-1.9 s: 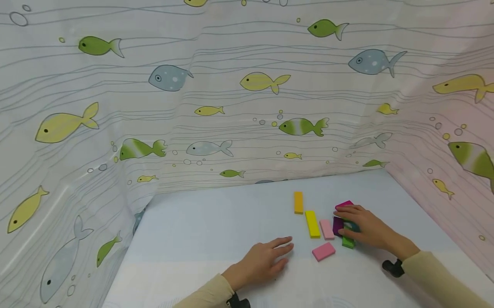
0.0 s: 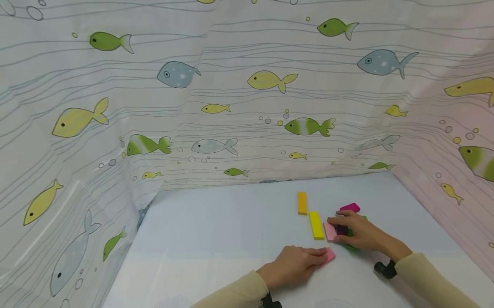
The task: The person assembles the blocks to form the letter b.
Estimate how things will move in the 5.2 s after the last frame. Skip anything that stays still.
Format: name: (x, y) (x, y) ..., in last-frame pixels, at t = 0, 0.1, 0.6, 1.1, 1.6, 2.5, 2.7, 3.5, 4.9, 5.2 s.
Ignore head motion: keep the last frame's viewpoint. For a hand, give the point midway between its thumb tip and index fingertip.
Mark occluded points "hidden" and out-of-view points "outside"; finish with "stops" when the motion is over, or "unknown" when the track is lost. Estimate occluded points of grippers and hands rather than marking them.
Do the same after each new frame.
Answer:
pink block: (326, 257) (326, 257) (317, 261) (303, 262) (286, 260) (268, 250) (265, 248) (260, 242) (261, 247) (261, 247)
light pink block: (330, 232) (329, 232) (324, 236) (313, 240) (292, 240) (267, 231) (265, 229) (258, 225) (258, 228) (258, 229)
yellow block: (316, 225) (316, 225) (316, 225) (306, 224) (299, 222) (301, 218) stops
left hand: (322, 263) (321, 264) (313, 270) (299, 273) (282, 269) (262, 257) (261, 256) (259, 248) stops
right hand: (326, 231) (326, 232) (320, 237) (309, 241) (289, 241) (264, 233) (261, 231) (256, 226) (254, 230) (255, 230)

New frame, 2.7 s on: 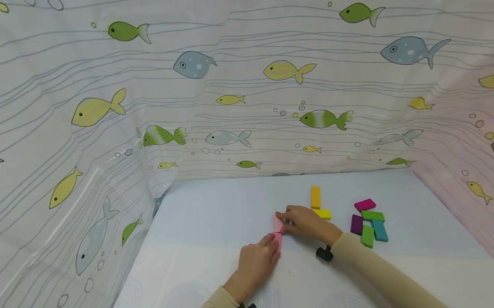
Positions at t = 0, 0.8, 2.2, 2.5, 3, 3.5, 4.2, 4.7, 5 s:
left hand: (274, 249) (272, 241) (271, 246) (271, 245) (271, 239) stops
right hand: (274, 225) (268, 219) (267, 224) (267, 224) (267, 224) (268, 223) (268, 223) (270, 220) (291, 196)

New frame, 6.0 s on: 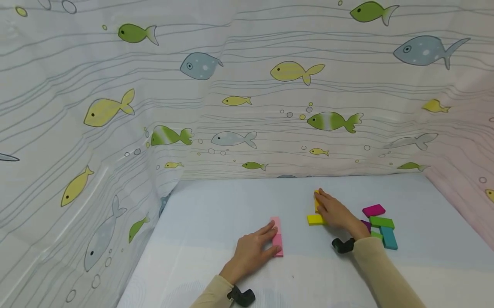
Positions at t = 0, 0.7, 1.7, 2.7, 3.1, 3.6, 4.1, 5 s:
orange block: (318, 200) (317, 202) (291, 203) (273, 203) stops
right hand: (312, 201) (310, 204) (285, 204) (270, 207) (267, 208) (271, 208) (270, 210) (270, 212)

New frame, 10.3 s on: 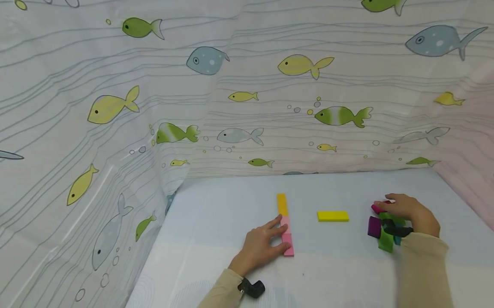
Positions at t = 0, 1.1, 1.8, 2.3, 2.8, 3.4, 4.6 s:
yellow block: (333, 216) (327, 217) (317, 218) (316, 217) (313, 213) (312, 199) (303, 189)

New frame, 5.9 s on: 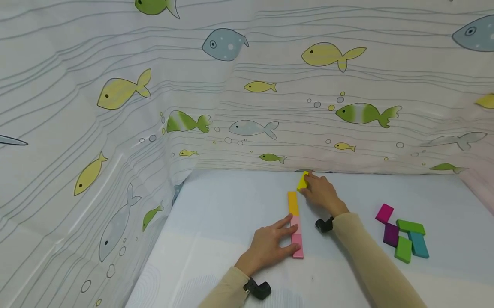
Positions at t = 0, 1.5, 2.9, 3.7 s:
yellow block: (303, 181) (292, 182) stops
right hand: (300, 184) (287, 183) (286, 186) (285, 187)

